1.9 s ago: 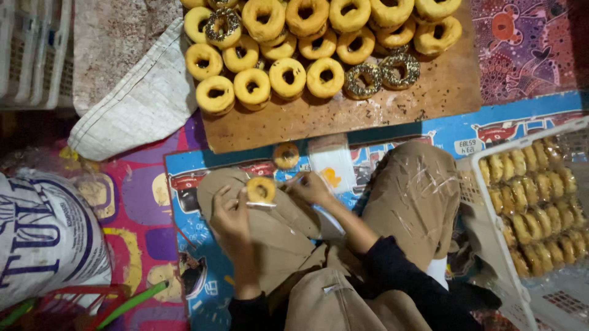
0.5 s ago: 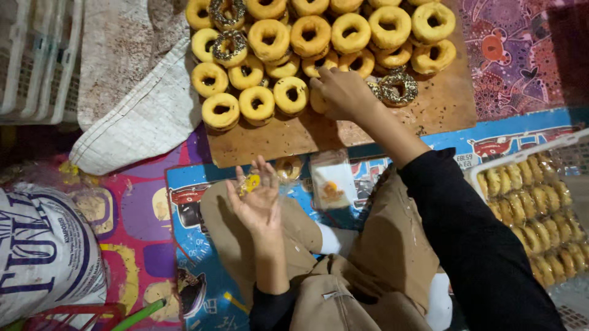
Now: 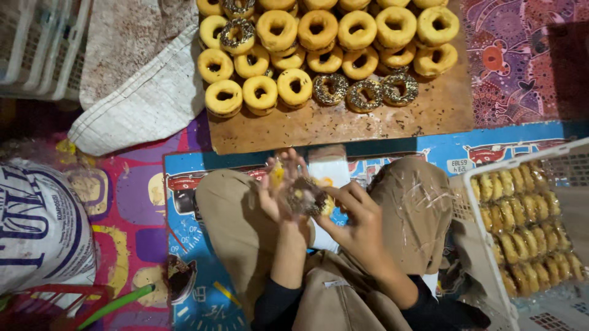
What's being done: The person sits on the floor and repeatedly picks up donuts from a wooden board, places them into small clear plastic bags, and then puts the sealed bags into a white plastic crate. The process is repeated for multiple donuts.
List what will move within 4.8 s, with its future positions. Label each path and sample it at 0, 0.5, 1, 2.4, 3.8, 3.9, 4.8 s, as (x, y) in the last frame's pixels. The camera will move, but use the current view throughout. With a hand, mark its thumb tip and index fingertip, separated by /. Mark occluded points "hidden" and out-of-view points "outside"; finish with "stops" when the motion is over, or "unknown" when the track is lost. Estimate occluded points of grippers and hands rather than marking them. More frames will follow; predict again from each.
bagged donut: (288, 163) (288, 163) (288, 163) hidden outside outside hidden
sprinkled donut: (309, 199) (319, 189) (356, 211) (286, 164) outside outside hidden
small clear plastic bag: (281, 179) (311, 188) (350, 208) (285, 168) hidden hidden hidden
left hand: (264, 176)/(272, 160) (303, 203)/(280, 188) (357, 251)/(356, 249) (277, 163)/(269, 167) (352, 204)/(355, 197) (351, 204)/(356, 197) (320, 205)/(306, 184)
right hand: (318, 215)/(323, 188) (333, 218)/(330, 210) (368, 252)/(367, 238) (314, 180)/(321, 177) outside outside (359, 208)/(359, 204)

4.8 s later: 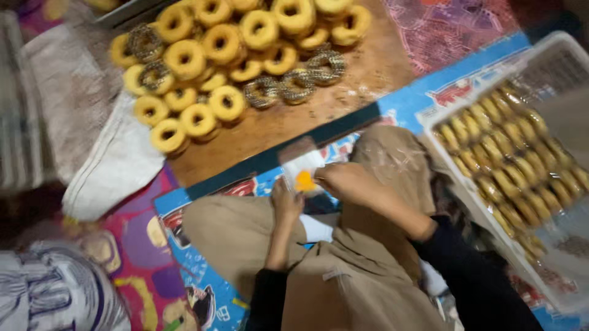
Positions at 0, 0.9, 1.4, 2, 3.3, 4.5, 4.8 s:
sprinkled donut: (326, 66) (326, 66) (329, 67) (316, 142) (289, 218) (256, 167) hidden
small clear plastic bag: (302, 170) (308, 151) (246, 187) (257, 183) (293, 220) (256, 169) hidden
left hand: (300, 192)/(279, 177) (296, 188)/(285, 162) (220, 191)/(229, 182) (233, 183)/(238, 176) (267, 249)/(263, 245) (247, 172)/(245, 178) (268, 167)/(255, 169)
right hand: (323, 184)/(323, 180) (300, 182)/(297, 153) (327, 90)/(340, 46) (310, 159)/(323, 143) (289, 251)/(279, 248) (305, 165)/(296, 156) (299, 171)/(302, 168)

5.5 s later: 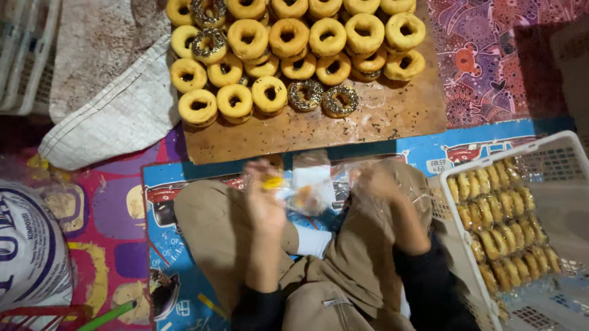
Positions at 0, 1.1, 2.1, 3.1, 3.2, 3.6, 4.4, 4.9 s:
sprinkled donut: (340, 101) (277, 197) (272, 269) (273, 171) stops
sprinkled donut: (306, 95) (306, 95) (306, 95) (306, 95) (306, 95) (306, 95) (300, 88) (302, 142)
small clear plastic bag: (280, 185) (269, 203) (272, 273) (273, 173) stops
small clear plastic bag: hidden hidden (310, 189) (310, 189) (307, 187) (330, 169) (239, 173) (249, 172)
left hand: (247, 167)/(255, 162) (260, 187)/(241, 162) (261, 247)/(261, 247) (265, 171)/(256, 171) (269, 175)/(253, 169) (347, 198)/(351, 183) (221, 170)/(229, 164) (233, 171)/(241, 161)
right hand: (339, 171)/(329, 169) (298, 229)/(296, 203) (392, 170)/(390, 164) (314, 183)/(315, 174) (312, 182)/(314, 181) (332, 199)/(328, 178) (303, 108)/(318, 88) (309, 156)/(336, 119)

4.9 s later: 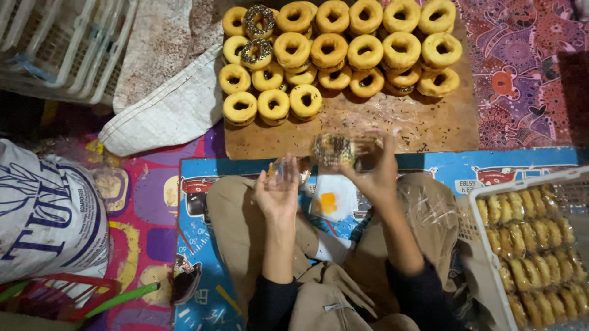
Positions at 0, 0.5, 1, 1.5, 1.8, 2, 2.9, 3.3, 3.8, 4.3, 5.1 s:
sprinkled donut: hidden hidden hidden hidden hidden hidden hidden hidden hidden (403, 327) outside
sprinkled donut: (296, 175) (296, 175) (296, 175) (296, 175) (296, 175) (296, 175) (296, 175) (320, 203) (359, 249) (416, 315) outside
sprinkled donut: (333, 150) (282, 179) (295, 187) (354, 266) (350, 212) (340, 228) (261, 216) (296, 179) (297, 180) (414, 303) outside
small clear plastic bag: (281, 172) (286, 188) (298, 197) (370, 299) (370, 242) (358, 254) (263, 219) (298, 176) (301, 178) hidden hidden
left hand: (262, 172)/(270, 163) (270, 175)/(270, 155) (284, 181)/(289, 160) (346, 232)/(337, 226) (342, 230)/(338, 227) (333, 238)/(335, 236) (248, 224)/(245, 229) (290, 177)/(283, 174) (294, 175)/(290, 183) outside/(392, 256) (433, 213)/(424, 198)
right hand: (338, 163)/(369, 131) (326, 204)/(334, 175) (326, 213)/(325, 206) (369, 233)/(361, 214) (354, 244)/(352, 233) (369, 213)/(366, 203) (279, 212)/(282, 213) (298, 180)/(309, 178) (294, 182)/(306, 176) (387, 325)/(418, 290) outside

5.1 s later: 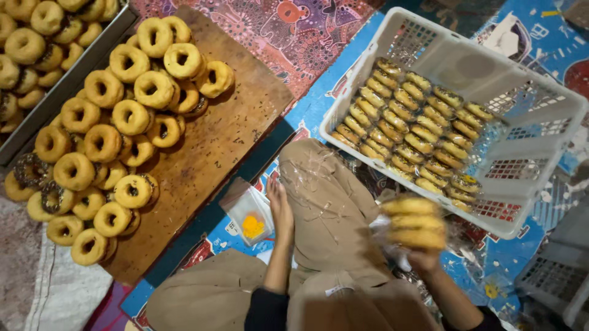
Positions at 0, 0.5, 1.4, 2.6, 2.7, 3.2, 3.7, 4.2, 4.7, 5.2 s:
sprinkled donut: (417, 239) (473, 165) (460, 174) hidden hidden hidden hidden hidden hidden hidden
sprinkled donut: (415, 223) (478, 156) (464, 166) hidden hidden hidden hidden hidden hidden hidden
sprinkled donut: (410, 208) (483, 147) (469, 157) hidden hidden hidden hidden hidden hidden hidden
sprinkled donut: (133, 190) (133, 190) (133, 190) (133, 190) (133, 190) (133, 190) (133, 190) (115, 198) (173, 267) (136, 293)
small clear plastic bag: (248, 214) (248, 214) (248, 214) (248, 214) (243, 229) (238, 217) (215, 208) (151, 305) (159, 283) (135, 295)
left hand: (279, 186)/(270, 178) (344, 261)/(348, 226) (278, 226)/(274, 223) (219, 289)/(199, 278) (219, 276)/(195, 267) (208, 246)/(197, 248) (156, 295)/(137, 280) outside (108, 324)/(104, 308) outside/(86, 300)
right hand: (397, 249)/(400, 234) (485, 162)/(486, 145) (472, 161)/(473, 141) (259, 236)/(250, 228) (227, 247)/(227, 238) (219, 228)/(224, 226) (187, 288)/(154, 255) (84, 242)/(72, 214) (137, 316)/(119, 286) (134, 315)/(110, 310)

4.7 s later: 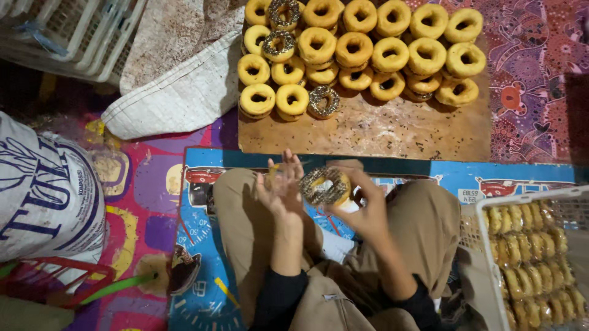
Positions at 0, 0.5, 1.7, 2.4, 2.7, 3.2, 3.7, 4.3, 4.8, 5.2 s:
sprinkled donut: (325, 187) (300, 178) (365, 237) (270, 213) (304, 188) (315, 177) stops
sprinkled donut: (323, 101) (323, 101) (323, 101) (323, 101) (323, 101) (323, 101) (323, 101) (318, 185) (318, 187) (384, 271)
small clear plastic bag: (279, 178) (298, 178) (370, 240) (270, 216) (302, 190) (314, 179) stops
small clear plastic bag: (344, 193) (344, 193) (344, 193) (344, 193) (344, 193) (352, 193) (269, 180) (277, 176) (315, 187) (382, 272)
left hand: (260, 172)/(269, 160) (299, 180)/(310, 154) (351, 255)/(352, 254) (260, 208)/(254, 218) (293, 187)/(285, 193) (355, 195)/(356, 194) (248, 172)/(254, 167) (253, 171)/(263, 157) (306, 190)/(295, 167) (366, 254)/(361, 242)
right hand: (326, 202)/(337, 171) (334, 201)/(332, 182) (383, 238)/(386, 234) (286, 220)/(283, 227) (333, 194)/(339, 184) (356, 210)/(354, 205) (321, 158)/(329, 147) (329, 201)/(338, 176) (337, 213)/(343, 196) (397, 258)/(387, 242)

